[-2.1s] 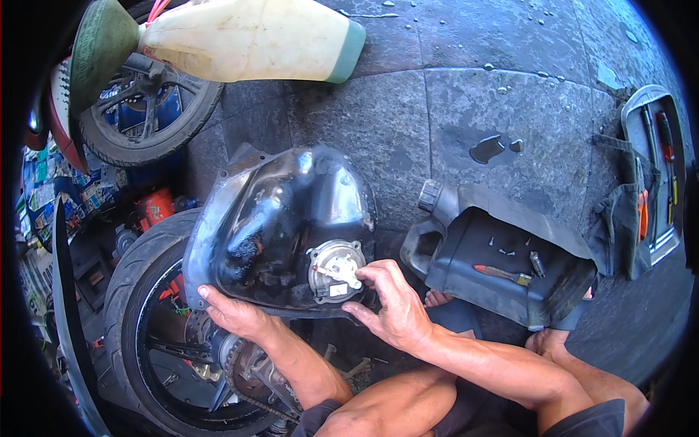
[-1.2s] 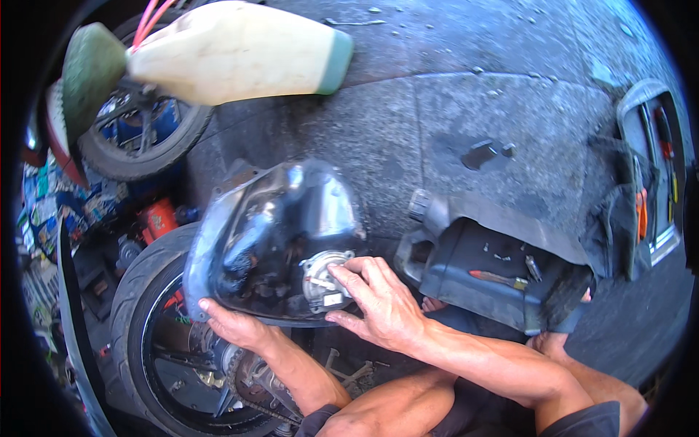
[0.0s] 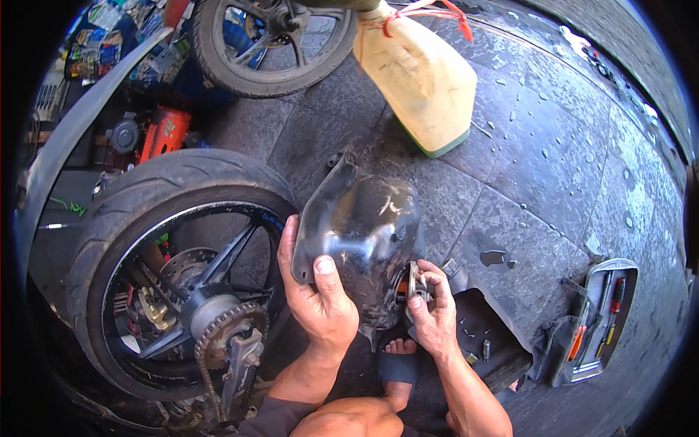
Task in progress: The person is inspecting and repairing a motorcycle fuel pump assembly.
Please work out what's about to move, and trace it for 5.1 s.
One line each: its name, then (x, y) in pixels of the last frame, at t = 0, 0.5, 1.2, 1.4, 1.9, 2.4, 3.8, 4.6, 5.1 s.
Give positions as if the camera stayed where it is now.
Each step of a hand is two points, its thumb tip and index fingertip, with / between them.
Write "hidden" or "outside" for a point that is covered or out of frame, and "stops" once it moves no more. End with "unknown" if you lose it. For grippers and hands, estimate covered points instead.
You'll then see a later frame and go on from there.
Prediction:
black metal fuel tank: (358, 243) (333, 240) (329, 239) (328, 239) (342, 239) (349, 226) (347, 181) (357, 193) (360, 187)
round silver fuel pump assembly: (416, 286) (397, 281) (379, 286) (379, 286) (397, 286) (429, 286) (433, 256) (422, 234) (416, 236)
left hand: (320, 256)/(288, 220) (260, 240)/(257, 219) (251, 239)/(253, 216) (251, 237)/(253, 215) (288, 252)/(273, 223) (353, 249)/(312, 210) (366, 184)/(310, 161) (345, 140)/(307, 145) (371, 251)/(321, 217)
right hand: (411, 293)/(418, 275) (389, 292)/(400, 275) (369, 310)/(386, 277) (368, 309)/(388, 271) (391, 310)/(404, 279) (416, 308)/(429, 276) (432, 263)/(438, 235) (420, 242)/(425, 220) (401, 246)/(412, 226)

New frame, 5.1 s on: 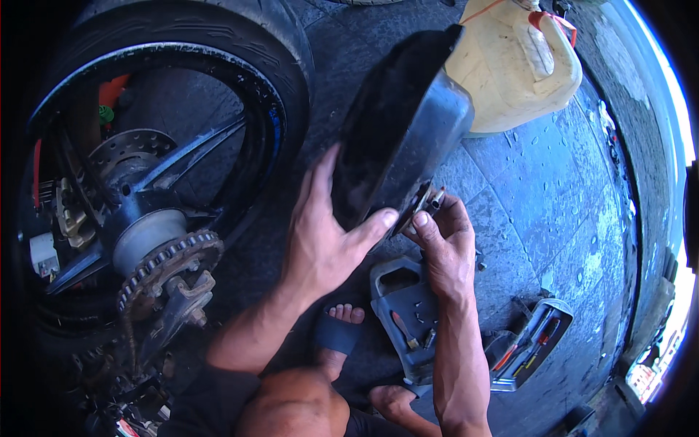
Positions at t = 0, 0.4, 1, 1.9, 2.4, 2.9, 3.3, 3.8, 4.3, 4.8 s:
black metal fuel tank: (402, 131) (377, 181) (332, 185) (323, 196) stops
round silver fuel pump assembly: (424, 208) (399, 253) (335, 263) (314, 267) (315, 268) (313, 267) (311, 274) (309, 265) stops
left hand: (385, 210)/(329, 144) (340, 241)/(298, 199) (314, 283)/(246, 189) (307, 287)/(241, 196) (307, 294)/(236, 200) (303, 291)/(233, 201) (305, 300)/(236, 205) (299, 290)/(236, 198) (302, 295)/(234, 201) (302, 288)/(239, 200)
right hand: (410, 213)/(416, 195) (387, 259)/(403, 238) (308, 297)/(366, 246) (300, 312)/(355, 253) (300, 317)/(359, 254) (297, 318)/(354, 251) (406, 305)/(403, 297) (357, 330)/(372, 310) (300, 313)/(352, 265) (292, 314)/(350, 261)

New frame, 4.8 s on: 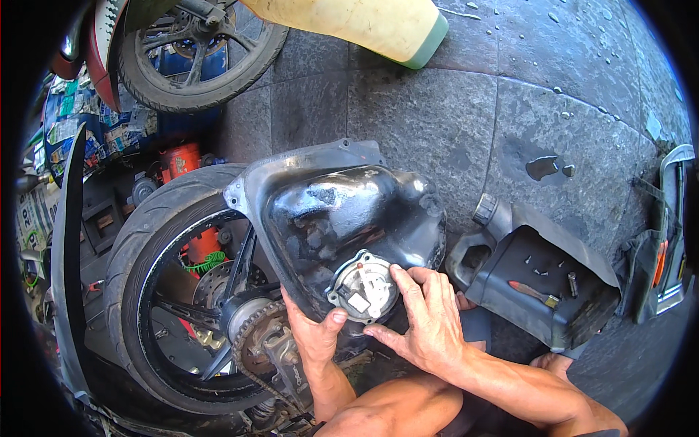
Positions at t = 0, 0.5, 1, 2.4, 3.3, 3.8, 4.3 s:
left hand: (347, 312)/(298, 266) (346, 314)/(296, 266) (350, 312)/(300, 265) (347, 309)/(301, 266) (355, 306)/(291, 258) stops
right hand: (374, 331)/(397, 265) (372, 333)/(395, 267) (373, 330)/(395, 265) (384, 330)/(404, 267) (518, 293)/(520, 285) (414, 290)/(412, 278) (412, 292)/(409, 280)

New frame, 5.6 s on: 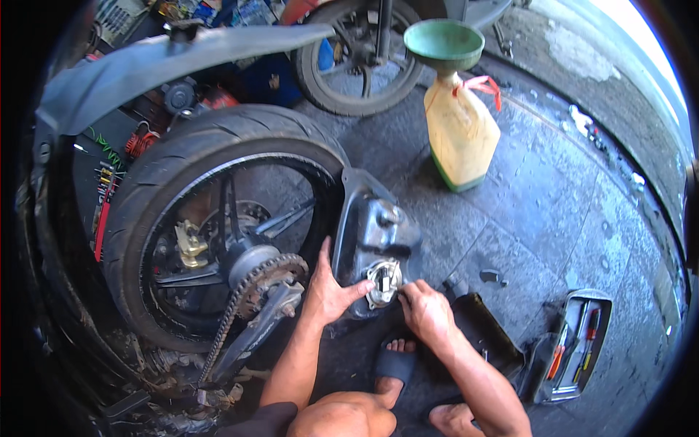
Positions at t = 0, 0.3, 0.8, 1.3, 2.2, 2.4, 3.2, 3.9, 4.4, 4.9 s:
round silver fuel pump assembly: (382, 282) (384, 276) (376, 278) (367, 276) (360, 272) (362, 273) (374, 280) (384, 285) (383, 281) (410, 284)
dark grey rag: (541, 361) (541, 361) (541, 361) (541, 361) (545, 348) (564, 366) (581, 365) stops
orange-handled pliers: (557, 357) (557, 357) (557, 357) (557, 357) (563, 351) (567, 339) (562, 347) (557, 355) stops
left hand: (373, 286)/(324, 238) (376, 282)/(326, 236) (365, 281)/(328, 236) (354, 275)/(325, 233) (347, 269)/(320, 231) unknown
right hand: (402, 296)/(406, 293) (401, 291)/(410, 293) (397, 289)/(402, 290) (393, 284)/(397, 291) (559, 356)/(559, 354) (593, 360)/(587, 359) (556, 335)/(557, 333) (443, 316)/(444, 311) (384, 286)/(384, 273) (411, 285)/(409, 272)

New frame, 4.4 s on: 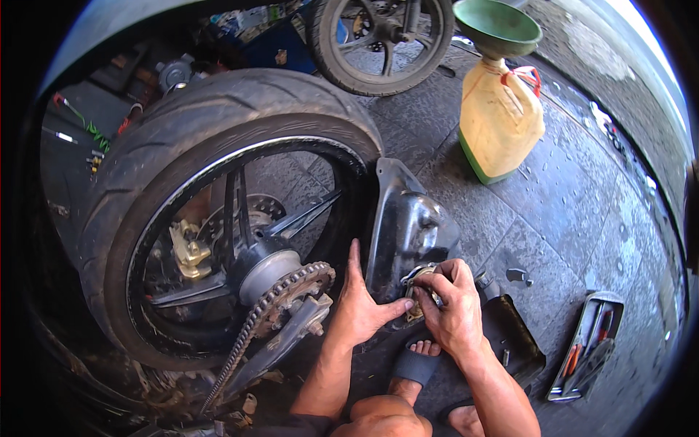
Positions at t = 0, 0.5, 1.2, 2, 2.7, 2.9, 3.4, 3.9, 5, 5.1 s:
black metal fuel tank: (410, 232) (427, 236) (438, 245) (439, 248) (443, 249) (450, 256) (440, 248) (433, 242) (434, 243) hidden
round silver fuel pump assembly: (421, 288) (449, 291) (479, 293) (475, 293) (473, 294) (470, 302) (453, 302) (447, 297) (443, 301) (443, 301)
left hand: (411, 304)/(354, 243) (427, 306)/(381, 241) (440, 306)/(407, 243) (433, 308)/(403, 245) (431, 311)/(411, 248) (430, 312)/(414, 251) (434, 320)/(394, 244) (434, 315)/(386, 246) (433, 315)/(388, 245) unknown
right hand: (421, 294)/(422, 280) (449, 292)/(449, 279) (476, 292)/(479, 279) (470, 290)/(478, 275) (466, 294)/(477, 279) (463, 298)/(474, 284) (439, 306)/(458, 292) (444, 310)/(452, 286) (441, 306)/(445, 292) (440, 307)/(445, 292)

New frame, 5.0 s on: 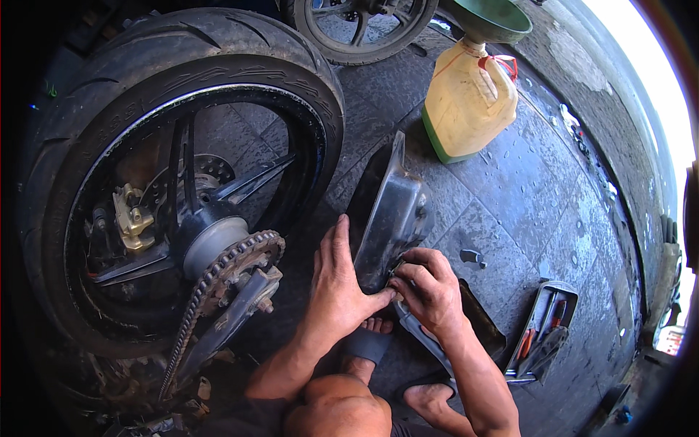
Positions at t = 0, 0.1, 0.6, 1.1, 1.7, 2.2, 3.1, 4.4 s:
black metal fuel tank: (390, 216) hidden hidden hidden hidden (399, 230) (409, 269) (406, 270)
round silver fuel pump assembly: (398, 277) (398, 278) (396, 277) (396, 278) (395, 280) (398, 290) (393, 319) (396, 318)
right hand: (395, 283)/(400, 269) (394, 283)/(401, 268) (395, 285)/(399, 271) (391, 284)/(400, 271) (391, 285)/(400, 271) (404, 290)/(412, 280) (505, 257)/(492, 265) (506, 246)/(487, 256)

